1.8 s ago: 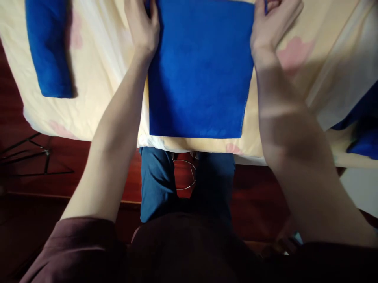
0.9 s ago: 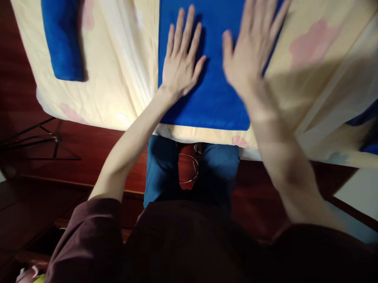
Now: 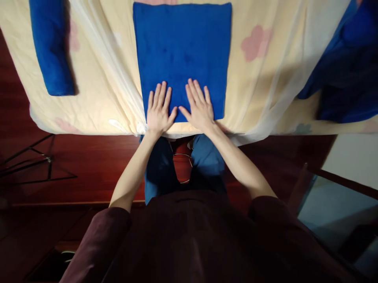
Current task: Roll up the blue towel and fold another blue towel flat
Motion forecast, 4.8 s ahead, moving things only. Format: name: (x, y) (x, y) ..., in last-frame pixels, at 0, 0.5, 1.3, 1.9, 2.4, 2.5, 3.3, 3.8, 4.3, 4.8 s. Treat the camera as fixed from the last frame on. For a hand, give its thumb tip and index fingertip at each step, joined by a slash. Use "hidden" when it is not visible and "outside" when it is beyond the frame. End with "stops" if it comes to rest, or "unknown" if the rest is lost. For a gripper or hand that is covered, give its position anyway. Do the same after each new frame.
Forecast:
blue towel: (183, 63) (183, 63) (182, 64) (183, 65) (183, 75) (183, 76) (182, 77) (182, 77) (182, 80) (183, 87)
left hand: (180, 108)/(174, 86) (162, 117)/(153, 98) (158, 119)/(153, 111) (148, 114)/(147, 110) unknown
right hand: (183, 106)/(186, 84) (215, 106)/(221, 87) (218, 117)/(214, 103) (225, 109)/(219, 103) (225, 108)/(222, 109) (224, 108)/(222, 110) (224, 109)/(224, 106) (217, 115)/(216, 106) (219, 116)/(214, 104) (223, 110)/(221, 105)

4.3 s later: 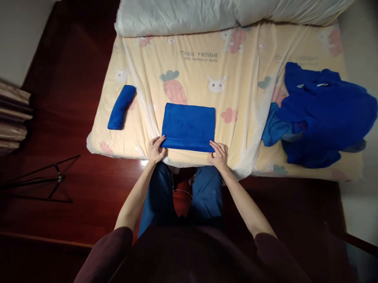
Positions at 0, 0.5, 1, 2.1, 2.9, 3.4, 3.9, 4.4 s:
blue towel: (188, 128) (189, 132) (189, 133) (188, 132) (188, 133) (187, 138) stops
left hand: (164, 148)/(166, 137) (160, 143)/(161, 143) (162, 140)/(161, 141) (168, 148)/(168, 138) (164, 142)/(165, 139) stops
right hand: (213, 152)/(209, 144) (215, 148)/(213, 145) (215, 146)/(216, 143) (211, 152)/(210, 143) (217, 149)/(212, 142) (214, 147)/(217, 142) (214, 146)/(216, 142) (214, 146)/(211, 145)

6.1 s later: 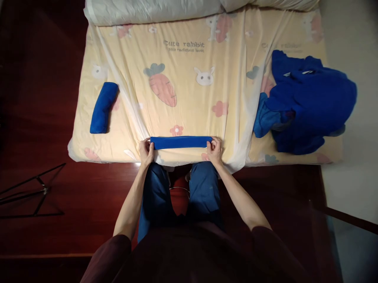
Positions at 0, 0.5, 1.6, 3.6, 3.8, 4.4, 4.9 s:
blue towel: (181, 142) (180, 142) (180, 141) (181, 136) (178, 134) (111, 114) (103, 115)
left hand: (152, 143)/(150, 138) (151, 141)/(150, 138) (154, 144)/(157, 136) (161, 146)/(169, 141) (160, 146)/(166, 141) (115, 135)/(113, 128) (110, 134)/(107, 128)
right hand: (208, 142)/(210, 137) (209, 140)/(210, 139) (208, 142)/(202, 137) (198, 130)/(202, 132) (191, 128)/(193, 127) (58, 117)/(64, 98) (56, 115)/(50, 101)

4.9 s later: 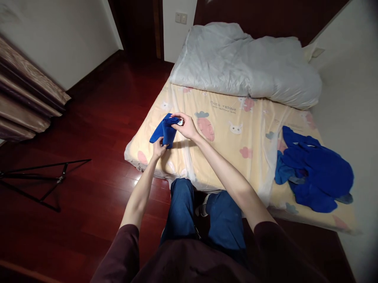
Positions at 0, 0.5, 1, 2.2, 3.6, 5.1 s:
blue towel: (324, 172) (324, 172) (324, 172) (324, 172) (349, 191) (231, 236)
right hand: (172, 125)/(170, 117) (170, 127)/(167, 121) (188, 131)/(197, 116) (268, 204)/(268, 199) outside (333, 232)/(316, 220)

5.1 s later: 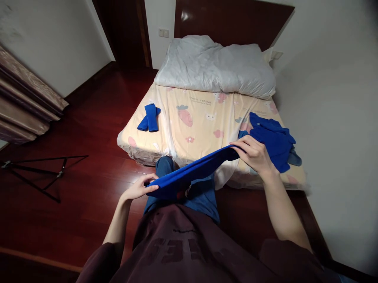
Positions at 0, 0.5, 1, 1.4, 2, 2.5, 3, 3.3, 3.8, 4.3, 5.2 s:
blue towel: (189, 173) (189, 164) (190, 151) (198, 145) (211, 138) (206, 149) (214, 122) (213, 113) (197, 141) (198, 145) (196, 150)
left hand: (160, 187)/(157, 186) (136, 170)/(134, 171) (129, 143)/(130, 140) (135, 125)/(139, 126) (152, 109)/(154, 108) (151, 121)/(150, 121) unknown
right hand: (234, 147)/(228, 145) (244, 144)/(242, 145) (254, 142)/(249, 140) (265, 143)/(260, 141) (280, 142)/(280, 141) (278, 153)/(276, 152) (288, 125)/(285, 121) (275, 139)/(271, 135) (234, 165)/(231, 164) (238, 160)/(235, 158) (239, 138)/(238, 136)

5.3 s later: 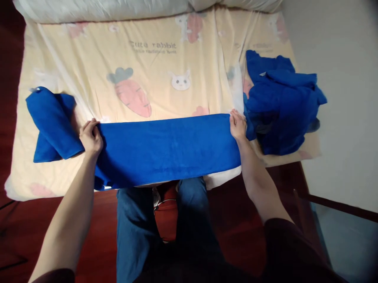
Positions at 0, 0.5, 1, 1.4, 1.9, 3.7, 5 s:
blue towel: (170, 150) (168, 150) (173, 147) (172, 146) (168, 145) (164, 140) (160, 142)
left hand: (96, 128)/(99, 122) (89, 122)/(86, 120) (81, 129)/(83, 125) (97, 174)/(92, 165) (79, 188)/(82, 180) (89, 118)/(84, 109) (98, 170)/(81, 160)
right hand: (231, 117)/(228, 113) (229, 114)/(228, 115) (226, 131)/(229, 121) (234, 159)/(233, 150) (227, 164)/(229, 154) (225, 108)/(227, 107) (219, 153)/(226, 142)

